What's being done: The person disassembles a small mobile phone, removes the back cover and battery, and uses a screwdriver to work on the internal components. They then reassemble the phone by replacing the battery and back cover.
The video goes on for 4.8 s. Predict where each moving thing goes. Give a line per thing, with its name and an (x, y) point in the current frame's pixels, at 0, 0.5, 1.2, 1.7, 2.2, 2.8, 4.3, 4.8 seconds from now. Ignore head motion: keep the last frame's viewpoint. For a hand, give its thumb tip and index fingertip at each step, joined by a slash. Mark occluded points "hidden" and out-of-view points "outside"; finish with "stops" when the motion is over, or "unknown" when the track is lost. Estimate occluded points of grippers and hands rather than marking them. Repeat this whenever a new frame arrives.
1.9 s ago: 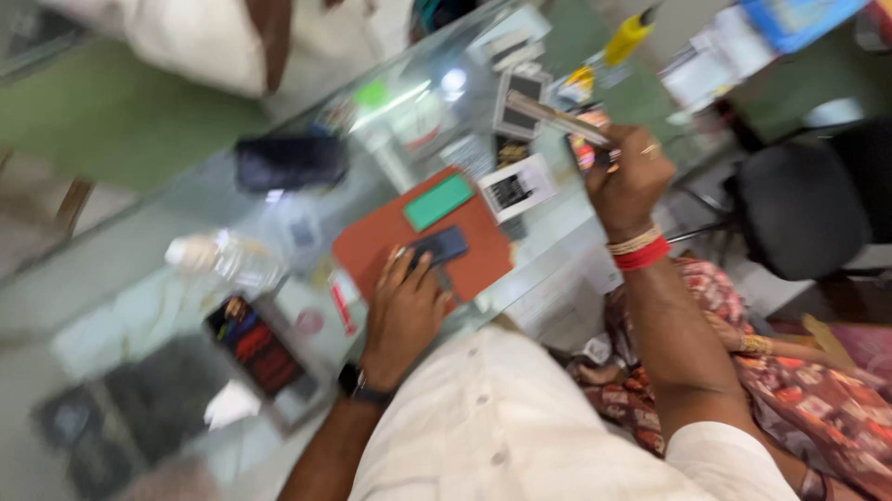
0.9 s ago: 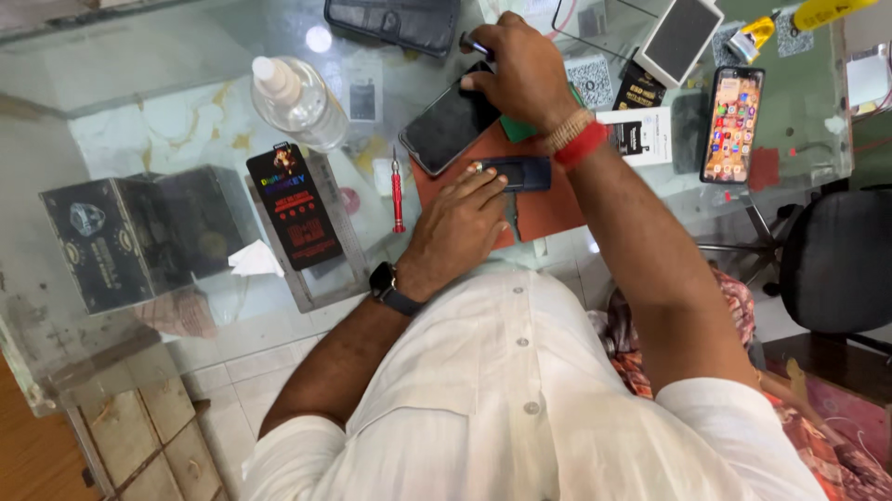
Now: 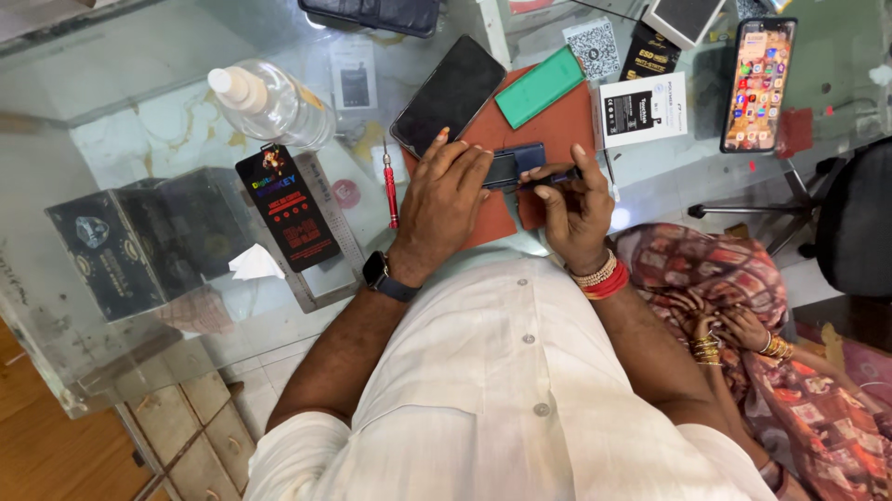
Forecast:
dark blue screwdriver: (548, 178) (577, 176) (563, 141) (561, 142) (564, 140) (562, 141) (564, 137) (559, 144)
left hand: (488, 193)/(488, 153) (486, 197)/(491, 157) (498, 188)/(501, 124) (500, 187)/(500, 121) (501, 187)/(499, 119) stops
right hand: (542, 185)/(574, 144) (576, 179)/(623, 141) (559, 146)/(605, 104) (555, 145)/(600, 102) (559, 144)/(604, 102) (558, 145)/(601, 103) (562, 140)/(608, 99) (555, 148)/(598, 108)

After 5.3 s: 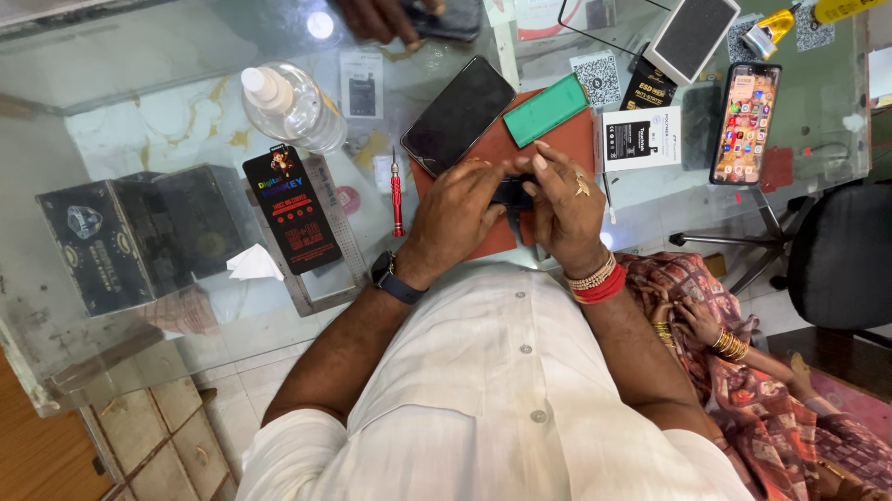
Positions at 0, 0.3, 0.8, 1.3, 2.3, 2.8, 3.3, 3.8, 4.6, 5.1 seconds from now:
small dark blue mobile phone: (510, 191) (511, 191) (513, 190) (513, 191) (511, 191) (512, 194) (505, 193) (517, 191) (550, 211) (522, 208)
dark blue screwdriver: (520, 177) (527, 177) (529, 179) (526, 179) (518, 175) (518, 178) (514, 179) (529, 181) (576, 214) (583, 222)
left hand: (503, 213)/(508, 164) (499, 207)/(503, 182) (500, 202)/(501, 184) (499, 203)/(500, 182) (501, 202)/(501, 184) (498, 207)/(501, 182) (503, 200)/(500, 186) (510, 200)/(510, 187) (535, 218)/(545, 198) (527, 216)/(527, 203)
right hand: (529, 176)/(533, 156) (543, 174)/(546, 139) (522, 185)/(539, 141) (514, 183)/(535, 144) (518, 176)/(527, 148) (528, 174)/(530, 152) (525, 177)/(523, 153) (530, 180)/(540, 155) (559, 223)/(559, 200) (549, 251)/(555, 216)

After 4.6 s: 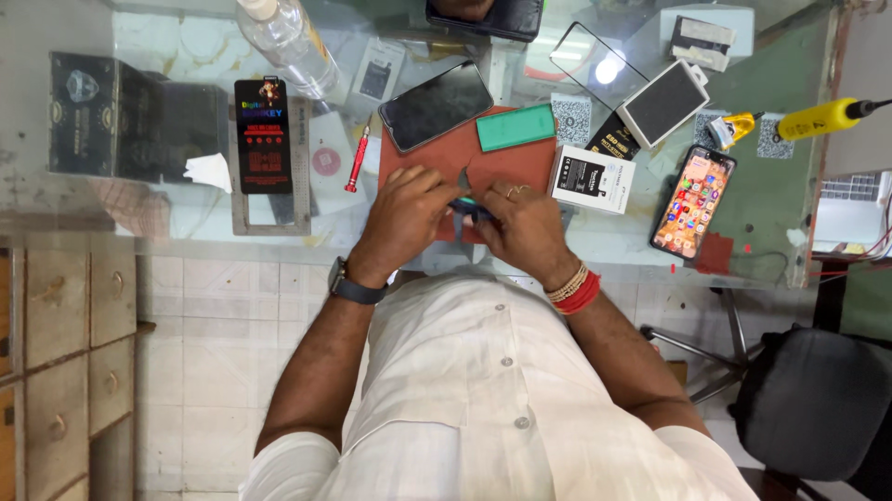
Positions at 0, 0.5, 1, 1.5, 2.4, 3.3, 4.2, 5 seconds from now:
small dark blue mobile phone: (467, 209) (446, 201) (441, 223) (448, 207) (445, 195) (439, 190) (445, 197) (508, 168)
dark blue screwdriver: (486, 217) (492, 228) (477, 237) (489, 222) (563, 326) (525, 248) (517, 235) (575, 198)
left hand: (450, 209)/(462, 192) (448, 209)/(453, 199) (428, 233)/(440, 208) (433, 226)/(454, 182) (437, 234)/(443, 199) (416, 228)/(417, 205) (432, 220)/(443, 178) (297, 230)/(285, 222)
right hand: (470, 221)/(474, 198) (453, 243)/(470, 215) (450, 232)/(457, 221) (465, 219)/(479, 213) (521, 287)/(544, 290) (513, 238)/(518, 233) (504, 222)/(508, 215) (535, 177)/(553, 177)

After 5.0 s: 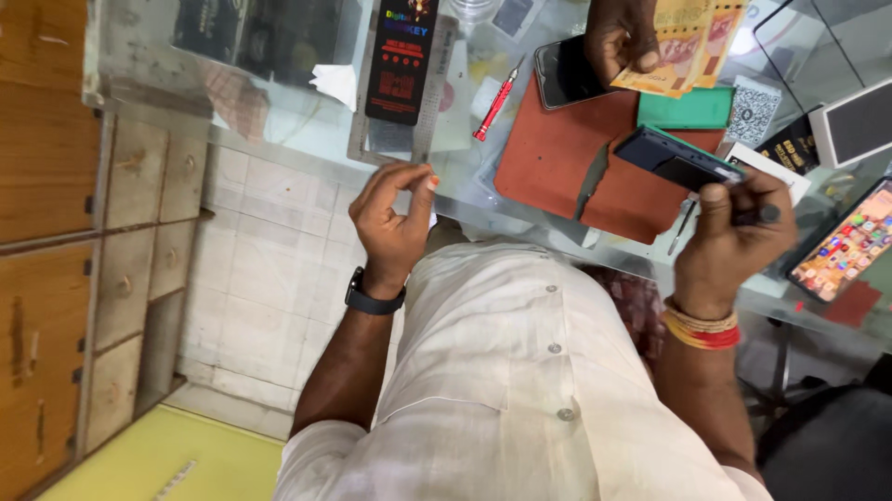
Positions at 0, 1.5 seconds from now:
small dark blue mobile phone: (679, 161) (491, 191)
dark blue screwdriver: (753, 216) (620, 273)
left hand: (434, 177)/(426, 166) (488, 188)/(485, 167)
right hand: (708, 180)/(730, 184) (632, 242)/(641, 231)

